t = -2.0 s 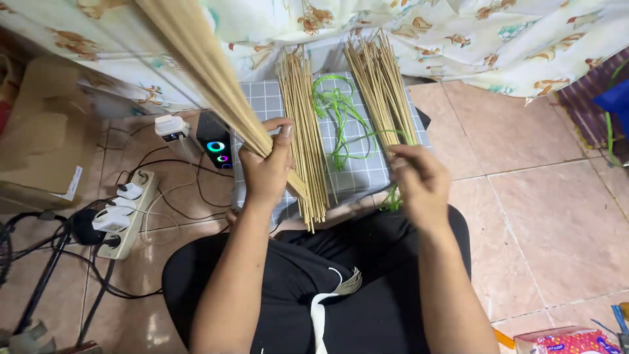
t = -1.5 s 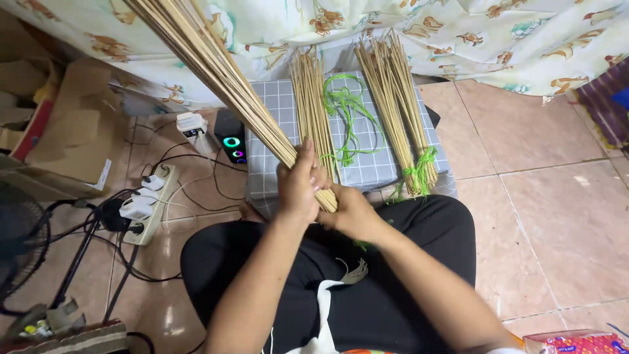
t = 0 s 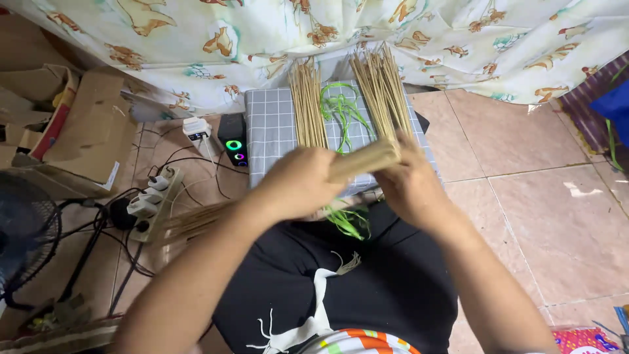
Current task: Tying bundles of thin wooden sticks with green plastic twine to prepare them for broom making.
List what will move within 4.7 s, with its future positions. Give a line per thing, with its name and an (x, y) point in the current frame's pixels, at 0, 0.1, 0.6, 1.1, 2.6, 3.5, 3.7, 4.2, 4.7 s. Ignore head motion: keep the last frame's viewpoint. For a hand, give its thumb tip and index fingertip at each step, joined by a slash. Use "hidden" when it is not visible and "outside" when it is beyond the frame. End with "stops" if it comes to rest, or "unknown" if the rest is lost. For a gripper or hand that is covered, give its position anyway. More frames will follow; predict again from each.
bundle of thin wooden sticks: (270, 197) (266, 189) (237, 188) (200, 201) (253, 244) (267, 239) (263, 233) (216, 220) (269, 273)
green plastic twine piece: (346, 218) (341, 207) (327, 205) (331, 178) (343, 193) (333, 204) (328, 193) (351, 195) (337, 205)
left hand: (340, 178)/(331, 178) (329, 183)/(321, 176) (320, 189)/(324, 182) (283, 178)/(273, 173) (327, 227)/(310, 228) (323, 173)/(308, 179) (315, 165)/(300, 172) (267, 152)/(255, 162) (349, 238)/(334, 242)
right hand: (374, 168)/(363, 160) (376, 177)/(364, 176) (349, 190)/(338, 185) (359, 182)/(350, 186) (357, 186)/(344, 191) (334, 237)/(351, 184) (334, 232)/(327, 211) (363, 210)/(351, 215) (349, 217)/(338, 227)

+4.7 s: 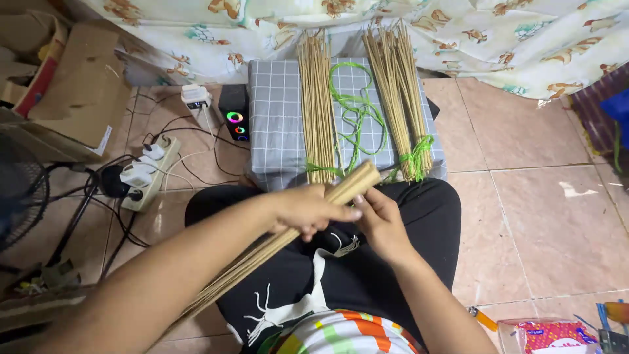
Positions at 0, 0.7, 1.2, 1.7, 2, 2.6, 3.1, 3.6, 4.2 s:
bundle of thin wooden sticks: (272, 246) (279, 223) (281, 214) (269, 203) (231, 231) (286, 218) (203, 146) (183, 156) (193, 161)
green plastic twine piece: (344, 182) (351, 201) (339, 181) (327, 170) (353, 175) (354, 168) (385, 187) (352, 176) (367, 205)
left hand: (355, 216)/(339, 219) (343, 209)/(360, 207) (346, 167)/(344, 179) (325, 141)/(324, 157) (307, 178)/(293, 189) (346, 206)/(339, 209) (330, 168)/(329, 174) (316, 163)/(315, 175) (330, 183)/(324, 187)
right hand: (355, 194)/(344, 204) (357, 232)/(348, 241) (340, 196)/(334, 171) (342, 183)/(333, 176) (363, 158)/(355, 159) (361, 199)/(350, 204) (398, 164)/(388, 167) (369, 200)/(373, 205) (372, 160)/(369, 154)

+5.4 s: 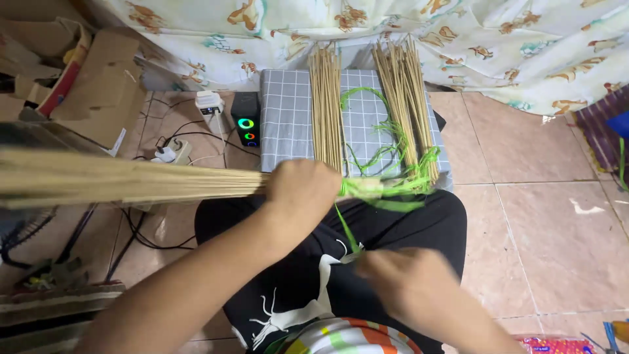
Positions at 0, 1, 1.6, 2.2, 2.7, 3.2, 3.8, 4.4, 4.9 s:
bundle of thin wooden sticks: (192, 183) (279, 253) (345, 207) (338, 201) (337, 210) (338, 212) (334, 216) (333, 224) (336, 223)
green plastic twine piece: (349, 192) (361, 175) (402, 122) (360, 141) (359, 147) (361, 150) (378, 157) (369, 157) (381, 147)
left hand: (318, 177)/(320, 187) (364, 184)/(343, 193) (406, 132)/(400, 154) (353, 125)/(361, 129) (331, 132)/(337, 137) (377, 151)/(376, 149) (367, 143)/(356, 157) (370, 164)/(366, 159) (368, 156)/(370, 149)
right hand: (375, 269)/(369, 276) (376, 210)/(366, 219) (415, 130)/(400, 157) (376, 140)/(372, 155) (393, 144)/(368, 150) (362, 148)/(359, 150) (363, 163)/(363, 166) (374, 143)/(372, 155) (373, 143)/(373, 155)

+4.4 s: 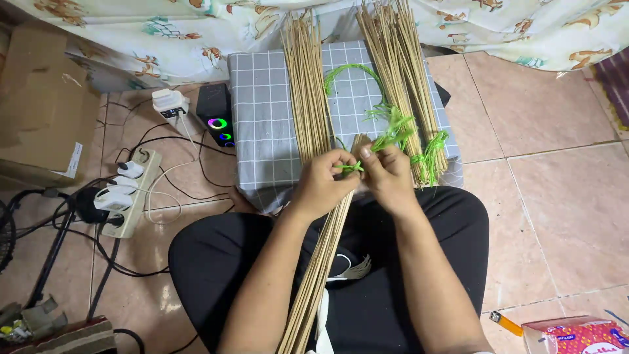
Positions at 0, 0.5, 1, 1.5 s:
green plastic twine piece: (358, 166) (370, 153) (357, 170) (353, 168)
left hand: (360, 176)/(354, 169) (356, 169)/(358, 160) (348, 170)/(355, 177) (345, 169)/(347, 173)
right hand: (363, 148)/(361, 161) (361, 147)/(363, 160) (362, 167)/(397, 147) (356, 175)/(354, 165)

